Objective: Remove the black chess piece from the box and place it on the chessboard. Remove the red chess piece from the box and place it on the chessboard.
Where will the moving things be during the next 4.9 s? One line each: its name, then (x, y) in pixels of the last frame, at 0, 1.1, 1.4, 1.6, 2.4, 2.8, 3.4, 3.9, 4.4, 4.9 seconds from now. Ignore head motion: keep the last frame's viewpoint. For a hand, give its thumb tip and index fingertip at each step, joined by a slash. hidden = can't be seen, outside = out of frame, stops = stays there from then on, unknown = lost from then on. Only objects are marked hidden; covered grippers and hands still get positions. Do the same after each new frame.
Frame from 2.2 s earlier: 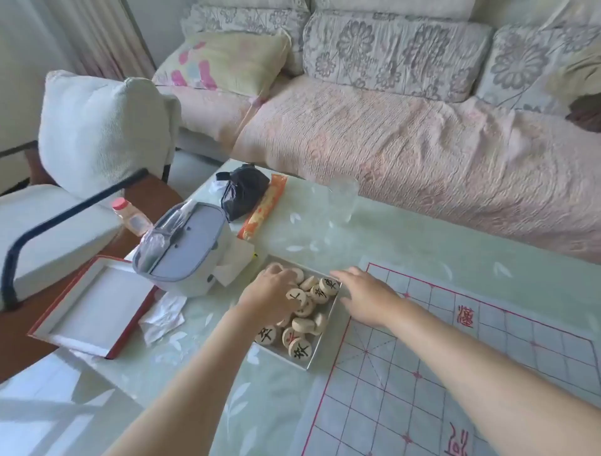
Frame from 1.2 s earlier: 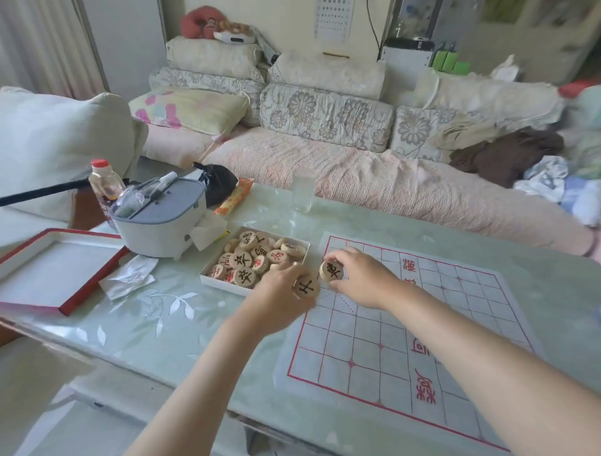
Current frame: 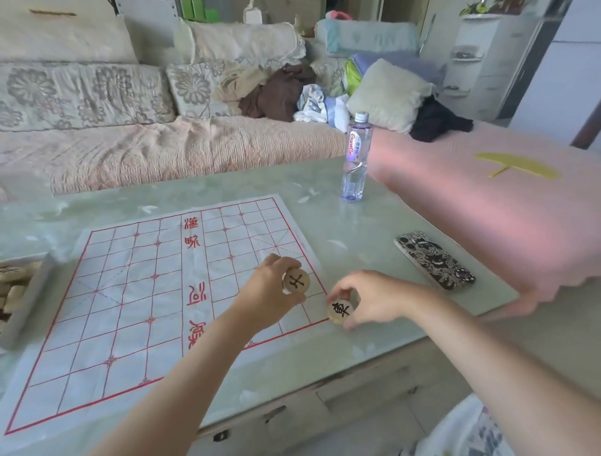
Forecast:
black advisor (士) chess piece: (296, 281) (311, 225) (306, 249) (304, 254) (297, 257) stops
red elephant (相) chess piece: hidden hidden hidden hidden hidden outside outside outside (37, 293) (106, 301)
red soldier (兵) chess piece: hidden hidden hidden hidden hidden hidden hidden outside (113, 249) (155, 306)
left hand: (304, 297)/(300, 266) (287, 230)/(290, 227) (286, 260)/(286, 246) (279, 258)/(280, 244) outside outside outside outside (40, 302)/(34, 277) (111, 316)/(113, 285)
right hand: (345, 327)/(328, 299) (299, 240)/(300, 220) (301, 260)/(294, 242) (301, 263)/(295, 238) (28, 286)/(20, 278) outside outside outside (89, 269)/(91, 251) (135, 324)/(135, 299)

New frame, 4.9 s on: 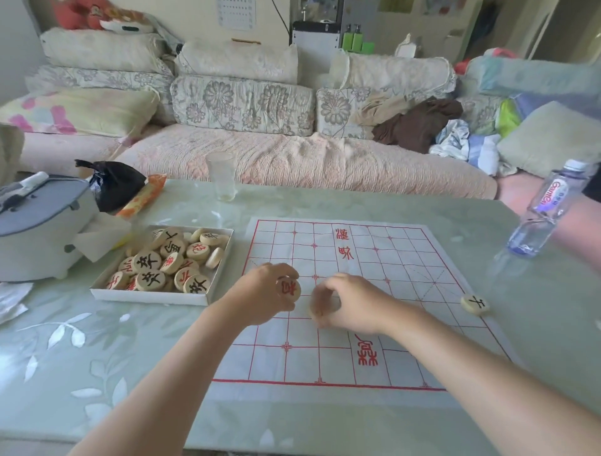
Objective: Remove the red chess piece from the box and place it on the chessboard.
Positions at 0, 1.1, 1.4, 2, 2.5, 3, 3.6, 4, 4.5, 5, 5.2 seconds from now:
red elephant (相) chess piece: (288, 288) (246, 289) (231, 309) stops
red soldier (兵) chess piece: (321, 306) (318, 317) stops
black soldier (卒) chess piece: hidden hidden hidden hidden (162, 268) (152, 271) (235, 262) (296, 267) (340, 262) (411, 304) (414, 319)
red soldier (兵) chess piece: hidden hidden hidden (170, 283) (170, 283) (183, 281) (294, 246) (320, 272) stops
left hand: (294, 304)/(298, 275) (225, 274)/(231, 275) (192, 295)/(187, 270) (169, 277)/(170, 268) (169, 267)/(172, 243) (160, 276)/(165, 252) (231, 259)/(240, 246) (294, 265)/(300, 251) (339, 250)/(329, 246) (382, 285)/(391, 281) (387, 299)/(391, 293)
right hand: (315, 320)/(312, 294) (237, 308)/(236, 287) (226, 327)/(223, 299) (199, 282)/(186, 268) (173, 265)/(170, 258) (188, 279)/(176, 270) (293, 258)/(292, 235) (318, 277)/(313, 265) (338, 265)/(328, 244) (406, 322)/(398, 293) (410, 338)/(402, 308)

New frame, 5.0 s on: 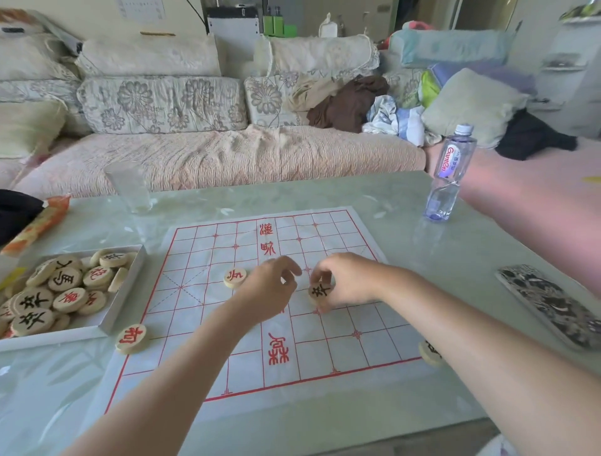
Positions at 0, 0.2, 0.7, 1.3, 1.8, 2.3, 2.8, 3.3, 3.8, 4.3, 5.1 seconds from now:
black soldier (卒) chess piece: (319, 291) (322, 307) (319, 309) (319, 309) (319, 309) (319, 309) (319, 309) (319, 309) (319, 309) (319, 309) hidden
red soldier (兵) chess piece: hidden hidden hidden hidden hidden (111, 283) (195, 332) (226, 387) stops
red chariot (車) chess piece: (70, 299) (70, 299) (70, 299) (70, 299) (89, 300) (109, 301) (132, 302) (136, 334) (122, 369) (108, 407) (106, 411)
left hand: (291, 277)/(300, 272) (297, 291)/(302, 284) (248, 291)/(252, 281) (35, 308)/(47, 291) (58, 306)/(72, 291) (89, 294)/(74, 266) (146, 317)/(134, 285) (167, 346)/(168, 312) (163, 335)/(165, 327) (47, 369)/(54, 355) outside
right hand: (316, 311)/(311, 282) (320, 327)/(315, 296) (259, 286)/(260, 274) (79, 300)/(72, 286) (73, 307)/(80, 282) (94, 296)/(93, 283) (178, 355)/(172, 325) (227, 404)/(204, 378) (154, 356)/(151, 318) (89, 434)/(88, 396) (2, 325)/outside

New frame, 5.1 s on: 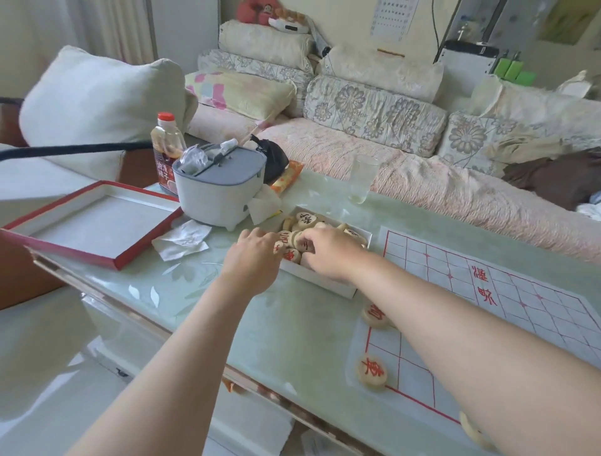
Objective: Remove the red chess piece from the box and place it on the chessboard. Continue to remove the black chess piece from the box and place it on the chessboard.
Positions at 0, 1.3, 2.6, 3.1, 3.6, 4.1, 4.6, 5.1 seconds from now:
red chariot (車) chess piece: hidden (331, 255) (433, 299) (431, 315) (431, 315) (430, 312) (432, 260) (394, 224)
red advisor (士) chess piece: hidden hidden (398, 259) (417, 273) (384, 288) (382, 292) stops
left hand: (283, 244)/(277, 235) (275, 247)/(280, 249) (393, 254)/(405, 245) (430, 271)/(421, 272) (370, 275)/(375, 263) (394, 292)/(398, 291) (393, 273)/(394, 255) (370, 258)/(368, 237)
right hand: (303, 252)/(296, 245) (329, 267)/(329, 249) (427, 303)/(423, 288) (418, 293)/(418, 259) (387, 301)/(378, 275) (424, 305)/(409, 285) (424, 266)/(423, 257) (389, 224)/(393, 227)

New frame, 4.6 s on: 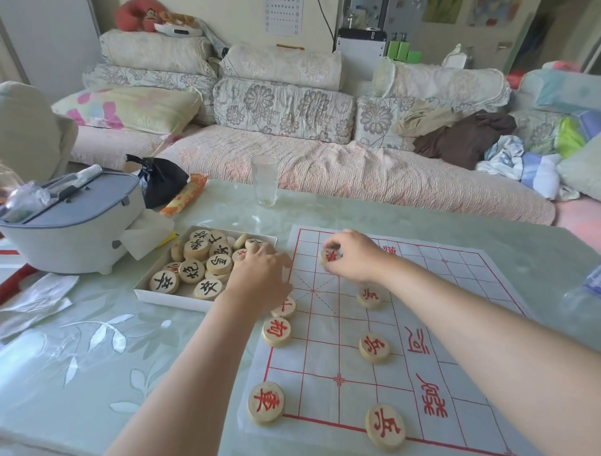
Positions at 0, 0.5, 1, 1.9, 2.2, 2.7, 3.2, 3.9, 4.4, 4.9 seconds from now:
red chariot (車) chess piece: (332, 254) (300, 222) hidden hidden hidden (300, 229) stops
red cannon (炮) chess piece: hidden hidden hidden hidden (189, 242) (199, 255) (207, 258) (318, 271) (339, 273) (333, 261)
red soldier (兵) chess piece: hidden hidden hidden hidden hidden hidden (237, 262) (371, 253) (367, 255) (362, 260)
left hand: (292, 279)/(292, 259) (268, 268)/(265, 245) (244, 249)/(244, 235) (204, 246)/(200, 229) (182, 246)/(185, 223) (198, 263)/(194, 239) (216, 266)/(201, 242) (324, 282)/(317, 258) (344, 285)/(344, 259) (341, 264)/(341, 249)
right hand: (324, 263)/(324, 253) (295, 223)/(302, 225) (276, 229)/(277, 212) (216, 252)/(205, 227) (222, 258)/(213, 232) (225, 253)/(237, 257) (235, 278)/(232, 252) (365, 270)/(367, 250) (361, 266)/(366, 254) (354, 268)/(340, 242)

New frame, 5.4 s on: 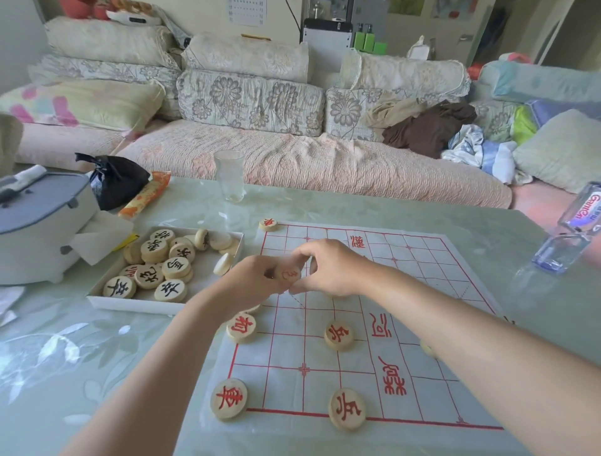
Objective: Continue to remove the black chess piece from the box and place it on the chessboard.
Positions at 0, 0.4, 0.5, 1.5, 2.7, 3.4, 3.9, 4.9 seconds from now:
red cannon (炮) chess piece: (290, 273) (292, 356) (295, 363) (302, 374) stops
red advisor (士) chess piece: hidden hidden hidden hidden hidden hidden (189, 256) (258, 259)
round wooden chess piece with red character: hidden hidden hidden hidden hidden (113, 262) (152, 261) (234, 256)
left hand: (288, 281)/(290, 282) (240, 287)/(256, 274) (223, 290)/(238, 278) (129, 278)/(136, 253) (132, 282)/(134, 280) (118, 255)/(121, 260) (143, 254)/(150, 242) (231, 248)/(230, 240)
right hand: (289, 291)/(286, 268) (295, 377)/(288, 341) (296, 382)/(286, 346) (194, 263)/(180, 254) (162, 257)/(168, 254) (144, 265)/(176, 244) (181, 267)/(193, 255) (256, 268)/(260, 253)

